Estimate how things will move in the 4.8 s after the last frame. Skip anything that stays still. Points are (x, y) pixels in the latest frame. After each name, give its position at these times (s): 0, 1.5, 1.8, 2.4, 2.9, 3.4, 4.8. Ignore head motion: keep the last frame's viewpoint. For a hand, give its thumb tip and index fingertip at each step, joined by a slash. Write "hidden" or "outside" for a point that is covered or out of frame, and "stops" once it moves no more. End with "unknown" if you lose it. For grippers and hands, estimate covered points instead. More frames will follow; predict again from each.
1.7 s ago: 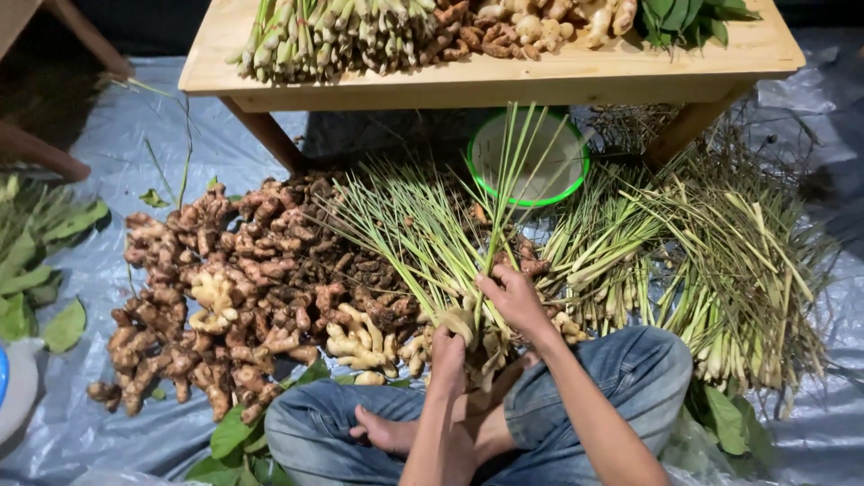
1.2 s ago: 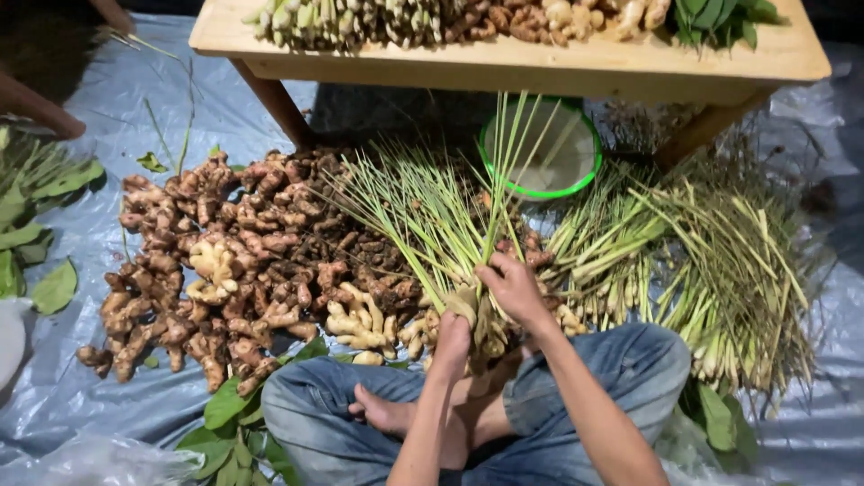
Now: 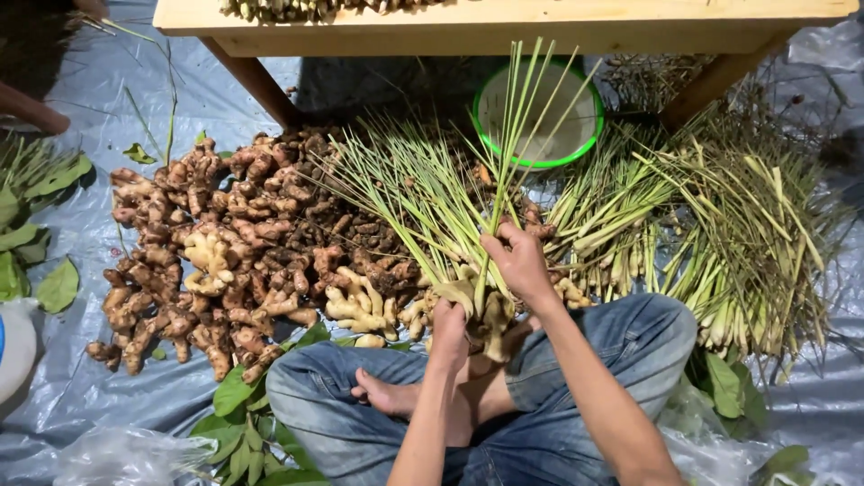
tan wiping cloth: (462, 297) (464, 285) (459, 276) (469, 287) (456, 263) (464, 258) (452, 248)
lemongrass stalk: (498, 196) (490, 174) (471, 174) (410, 185) (400, 209) (405, 214) (411, 214)
left hand: (472, 297)/(477, 291) (476, 280)/(486, 309) (474, 272)/(480, 299) (455, 251)/(468, 262) (438, 252)/(451, 259) (433, 242)/(450, 245) (412, 223)/(434, 219)
right hand: (481, 238)/(488, 250) (474, 237)/(485, 252) (464, 252)/(478, 266) (473, 245)/(472, 247) (461, 295)/(474, 285) (458, 290)/(474, 289) (487, 304)/(491, 298)

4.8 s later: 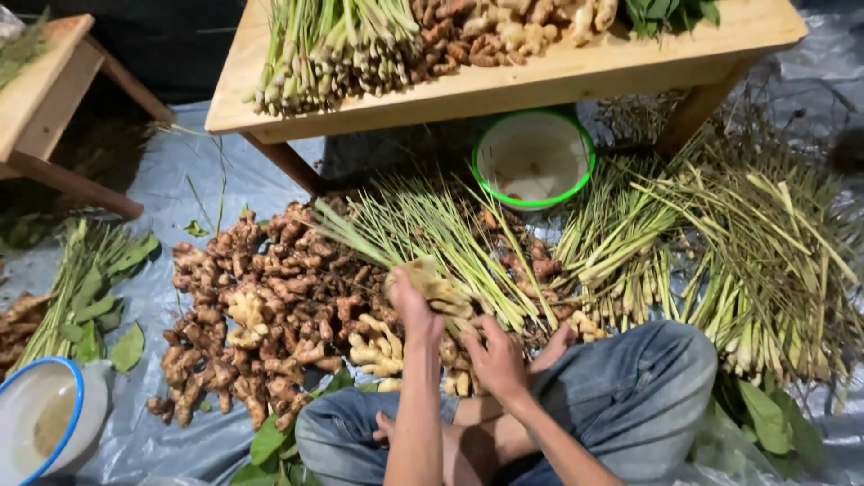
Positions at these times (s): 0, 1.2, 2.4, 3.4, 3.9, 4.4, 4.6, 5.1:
tan wiping cloth: (435, 288) (331, 272) (390, 150) (328, 56) (338, 144) (394, 267) (399, 286) (405, 293)
lemongrass stalk: (385, 259) (426, 277) (315, 38) outside outside hidden hidden hidden
left hand: (397, 267)/(417, 263) (290, 273)/(305, 261) (404, 150)/(415, 153) (340, 59)/(360, 68) (318, 145)/(319, 148) (372, 266)/(377, 262) (379, 281)/(385, 278) (384, 291)/(393, 287)
right hand: (466, 337)/(472, 332) (564, 287)/(566, 275) (415, 172)/(417, 159) (350, 35)/(353, 25) (381, 67)/(367, 57) unknown

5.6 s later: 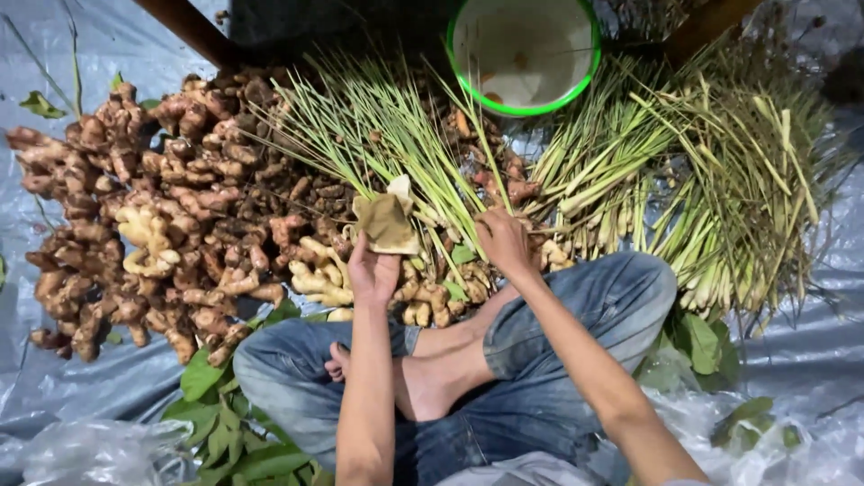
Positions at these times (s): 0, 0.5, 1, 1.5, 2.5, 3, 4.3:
tan wiping cloth: (386, 220) (380, 233) (382, 249) (411, 215) (448, 233) (441, 228) (464, 228)
lemongrass stalk: hidden hidden (395, 165) (413, 171) (420, 139) (397, 149) (412, 138)
left hand: (360, 229)/(371, 217) (343, 237)/(355, 218) (349, 246)/(361, 227) (389, 203)/(400, 187) (458, 261)/(459, 240) (457, 226)/(452, 229) (444, 229)/(445, 231)
right hand: (477, 225)/(474, 220) (438, 228)/(443, 217) (457, 223)/(456, 225) (483, 232)/(488, 226) (480, 221)/(480, 218) (467, 227)/(469, 219) (468, 235)/(463, 250)

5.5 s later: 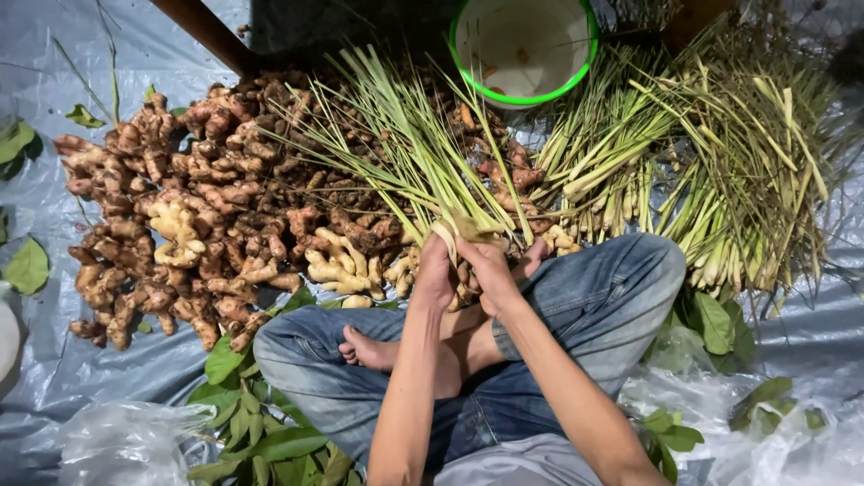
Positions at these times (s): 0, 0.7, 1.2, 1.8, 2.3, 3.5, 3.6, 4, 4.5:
tan wiping cloth: (455, 232) (458, 237) (446, 229) (424, 201) (464, 222) (448, 212) (445, 204) (457, 216) (432, 215)
lemongrass stalk: (412, 155) (419, 157) (405, 162) (395, 172) (422, 129) (410, 152) (403, 154) (410, 138) (387, 169)
left hand: (443, 212)/(451, 212) (447, 223)/(455, 226) (436, 207)/(439, 203) (425, 181)/(429, 171) (471, 222)/(478, 229) (446, 209)/(446, 201) (432, 203)/(432, 195) (449, 213)/(453, 219) (414, 194)/(421, 192)
right hand: (460, 234)/(458, 256) (462, 231)/(457, 255) (452, 259)/(451, 279) (458, 280)/(462, 302) (474, 236)/(480, 241) (457, 247)/(468, 259) (452, 250)/(464, 266) (456, 248)/(466, 267) (454, 253)/(450, 274)

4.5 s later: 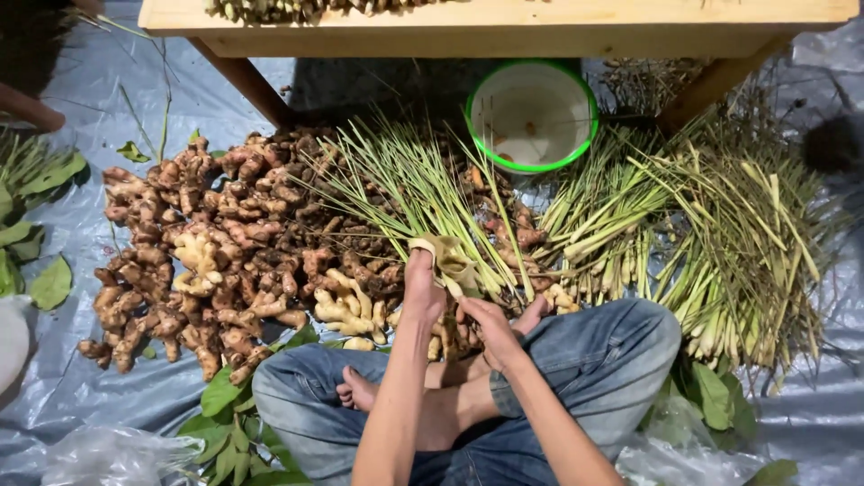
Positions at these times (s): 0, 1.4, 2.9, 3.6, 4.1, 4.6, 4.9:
tan wiping cloth: (445, 258) (359, 223) (483, 268) (464, 267) (463, 264) (452, 257) (474, 269)
lemongrass stalk: (408, 213) (410, 242) (443, 199) (433, 208) (422, 201) (421, 214) (440, 209)
left hand: (430, 237)/(437, 236) (346, 222)/(344, 223) (478, 264)/(477, 268) (460, 259)/(459, 265) (464, 260)/(464, 265) (447, 251)/(448, 254) (476, 270)/(475, 276)
right hand: (464, 294)/(458, 314) (525, 290)/(527, 278) (491, 277)/(480, 289) (493, 277)/(479, 287) (475, 277)/(475, 277) (477, 285)/(472, 297) (489, 279)/(482, 283)

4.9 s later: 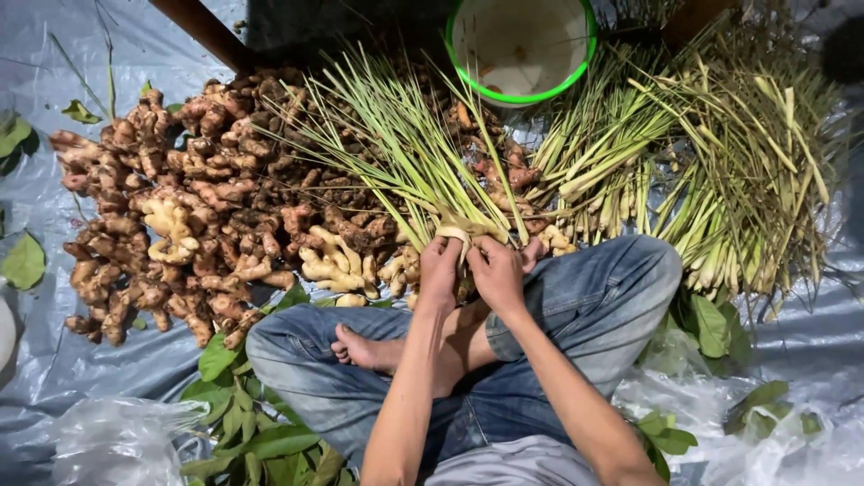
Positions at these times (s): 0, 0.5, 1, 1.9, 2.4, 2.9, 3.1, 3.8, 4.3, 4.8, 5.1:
tan wiping cloth: (456, 229) (465, 236) (458, 236) (449, 237) (449, 229) (448, 229) (449, 228) (405, 201) (352, 196) (290, 216) (434, 234)
lemongrass stalk: (413, 165) (412, 168) (416, 168) (416, 160) (392, 176) (387, 180) (403, 172) (371, 181) (388, 217) (451, 186) (425, 131)
left hand: (458, 230)/(458, 237) (450, 232)/(450, 240) (447, 239)/(447, 243) (444, 235)/(446, 232) (448, 237)/(445, 228) (441, 225)/(441, 220) (451, 232)/(452, 230) (396, 187)/(396, 177) (343, 185)/(344, 174) (317, 214)/(324, 198) (414, 223)/(423, 206)
right hand: (470, 241)/(464, 246) (474, 239)/(463, 257) (475, 238)/(467, 256) (471, 241)/(462, 258) (466, 243)/(466, 248) (466, 250)/(469, 240) (471, 249)/(469, 237) (462, 270)/(457, 282) (507, 273)/(500, 279) (602, 249)/(598, 239) (523, 225)/(527, 209)

